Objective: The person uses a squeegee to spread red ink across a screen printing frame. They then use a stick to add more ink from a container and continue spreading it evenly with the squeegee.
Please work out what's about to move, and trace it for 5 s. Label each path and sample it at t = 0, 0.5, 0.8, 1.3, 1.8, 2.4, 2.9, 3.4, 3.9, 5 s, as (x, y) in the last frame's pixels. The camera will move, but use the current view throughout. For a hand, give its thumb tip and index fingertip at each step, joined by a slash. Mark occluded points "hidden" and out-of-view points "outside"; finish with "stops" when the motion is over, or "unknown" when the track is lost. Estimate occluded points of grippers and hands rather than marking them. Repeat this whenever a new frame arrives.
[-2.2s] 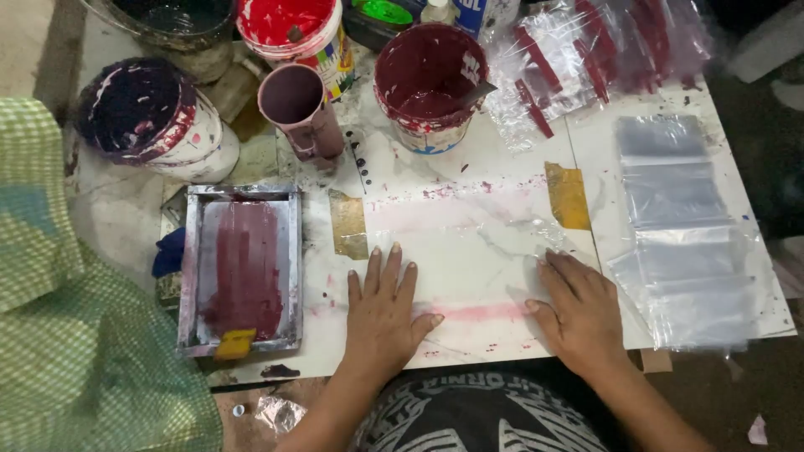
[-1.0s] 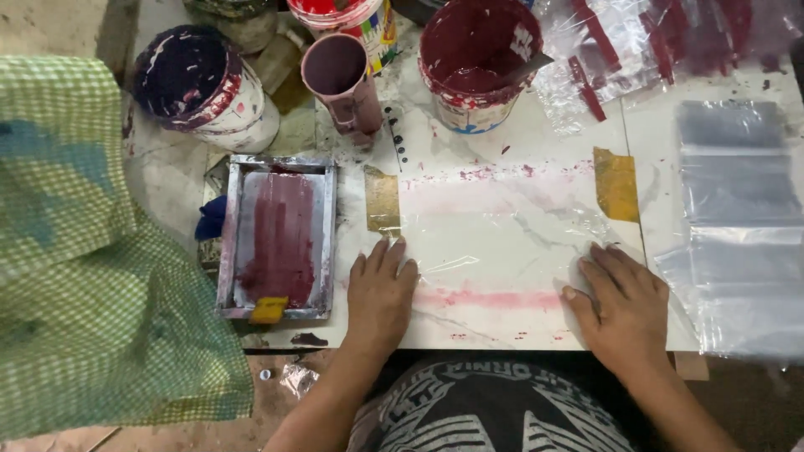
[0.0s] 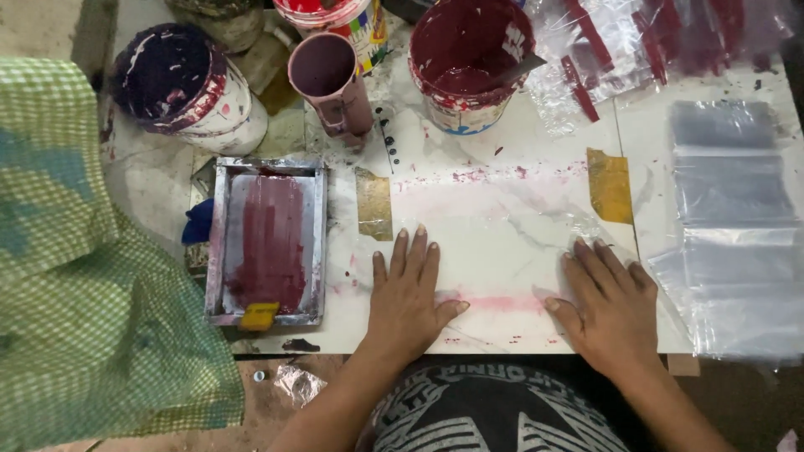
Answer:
metal screen printing frame: (266, 242) (266, 242) (266, 242) (266, 242) (266, 242) (266, 242) (266, 242) (276, 239) (280, 235) (293, 246)
left hand: (464, 302)/(434, 245) (455, 307)/(427, 244) (447, 305)/(419, 247) (445, 304)/(417, 247) (436, 300)/(400, 245) (429, 306)/(385, 253) (420, 307)/(387, 264) (219, 271)/(200, 264) (221, 261)/(209, 260) (233, 281)/(225, 287)
right hand: (552, 299)/(566, 260) (557, 294)/(574, 259) (558, 294)/(575, 260) (562, 292)/(580, 260) (562, 292)/(580, 260) (569, 289)/(584, 264) (577, 292)/(585, 269) (547, 303)/(550, 278) (362, 312)/(357, 279) (331, 278)/(323, 257)

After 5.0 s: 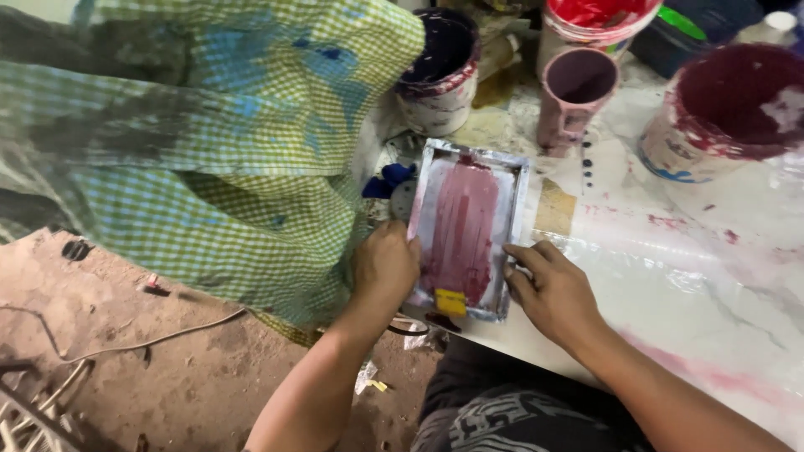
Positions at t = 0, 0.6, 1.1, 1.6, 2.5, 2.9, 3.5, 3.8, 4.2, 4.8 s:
metal screen printing frame: (465, 231) (640, 302) (720, 321) (708, 322) (709, 324) stops
left hand: (416, 243)/(404, 246) (585, 303)/(570, 304) (660, 320)/(644, 324) (661, 327)/(639, 326) (664, 330)/(650, 330) (663, 329)/(647, 333) (662, 334)/(647, 335) (666, 334)/(652, 334) (665, 335)/(649, 333) (659, 335)/(642, 334)
right hand: (509, 272)/(506, 250) (716, 381)/(737, 350) outside outside outside outside outside outside stops

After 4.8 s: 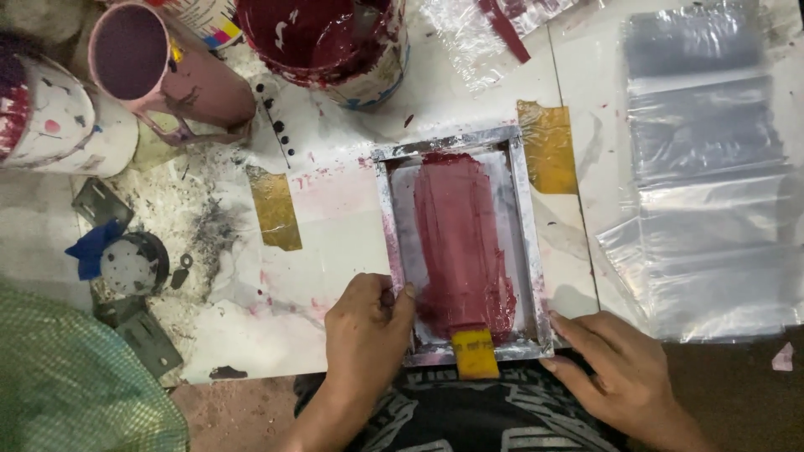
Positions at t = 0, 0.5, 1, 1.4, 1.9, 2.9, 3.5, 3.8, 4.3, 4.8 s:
metal screen printing frame: (462, 246) (462, 245) (463, 246) (463, 246) (463, 247) (464, 247) (462, 246) (463, 246) (457, 264) (461, 256)
left hand: (405, 291)/(392, 297) (405, 291)/(392, 296) (405, 290)/(390, 294) (405, 290)/(392, 291) (405, 290)/(392, 292) (405, 288)/(390, 300) (410, 288)/(393, 290) (412, 288)/(394, 248) (395, 286)/(397, 263) (397, 264)/(405, 235)
right hand: (546, 355)/(555, 314) (544, 358)/(557, 315) (546, 355)/(557, 314) (544, 356)/(557, 317) (544, 355)/(555, 317) (542, 357)/(554, 316) (543, 355)/(542, 325) (543, 354)/(542, 321) (541, 348)/(535, 321) (540, 336)/(538, 317)

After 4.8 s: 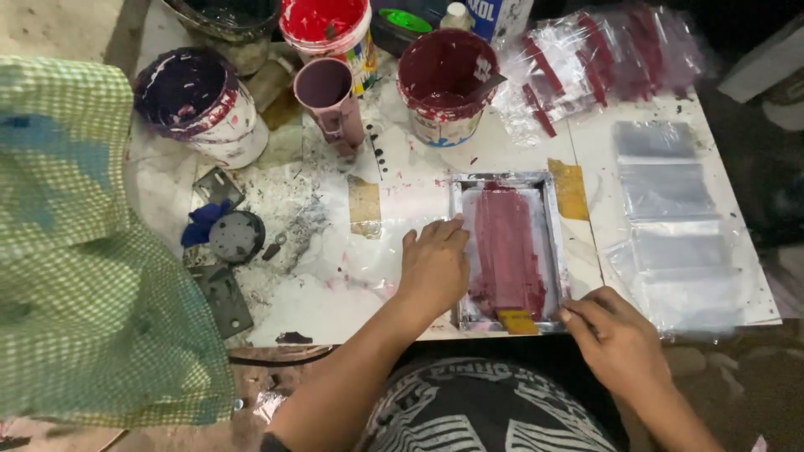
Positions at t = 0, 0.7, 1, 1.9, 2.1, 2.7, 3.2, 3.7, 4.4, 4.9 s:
long ink-covered stick: (479, 92) (479, 92) (478, 69) (458, 78) (457, 76) (469, 65) (501, 53) (524, 53) (522, 75) (590, 159)
left hand: (460, 255)/(466, 236) (473, 268)/(469, 237) (475, 287)/(468, 255) (479, 289)/(468, 262) stops
right hand: (568, 314)/(565, 305) (540, 219)/(546, 179) (478, 75)/(476, 67) (475, 63)/(472, 66) (470, 60)/(471, 63) (484, 60)/(477, 66) (557, 49)/(555, 44) (591, 74)/(590, 69) (581, 97)/(579, 96) (661, 185)/(651, 183)

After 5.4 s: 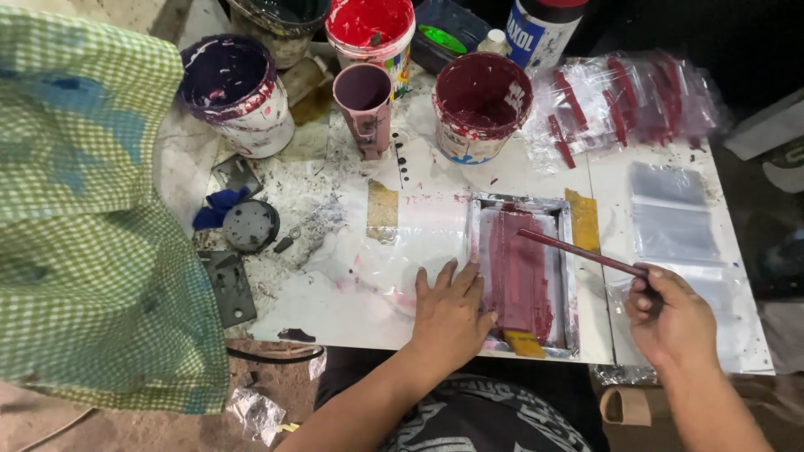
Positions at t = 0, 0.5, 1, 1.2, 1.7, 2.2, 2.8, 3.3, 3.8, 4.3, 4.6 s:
long ink-covered stick: (584, 254) (584, 251) (590, 251) (594, 249) (589, 253) (589, 251) (600, 257) (600, 228) (509, 96) (520, 112) (520, 112)
right hand: (646, 276)/(641, 269) (646, 268)/(643, 264) (650, 263)/(642, 259) (654, 259)/(645, 256) (640, 264)/(632, 256) (642, 265)/(633, 256) (658, 275)/(656, 267) (653, 262)/(648, 261) (545, 91)/(537, 85) (581, 145)/(581, 129) (558, 294)/(554, 280)

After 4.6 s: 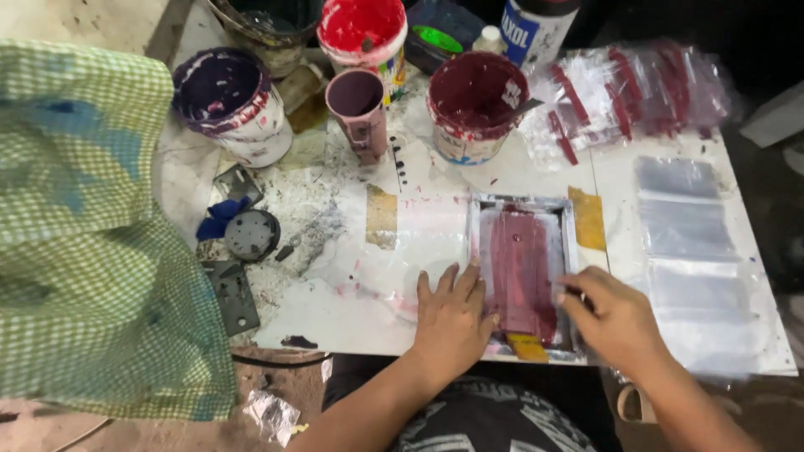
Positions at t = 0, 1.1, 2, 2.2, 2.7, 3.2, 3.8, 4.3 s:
small yellow squeegee: (526, 347) (537, 272) (524, 336) (532, 334) (533, 218) (523, 210) (528, 209) (521, 225)
left hand: (496, 314)/(482, 284) (490, 307)/(481, 284) (498, 351)/(481, 274) stops
right hand: (562, 297)/(559, 281) (550, 280)/(545, 281) (544, 338)/(539, 349) (554, 334)/(550, 344) (535, 222)/(535, 212) (531, 215)/(529, 207) (539, 214)/(529, 205) (529, 231)/(525, 226)

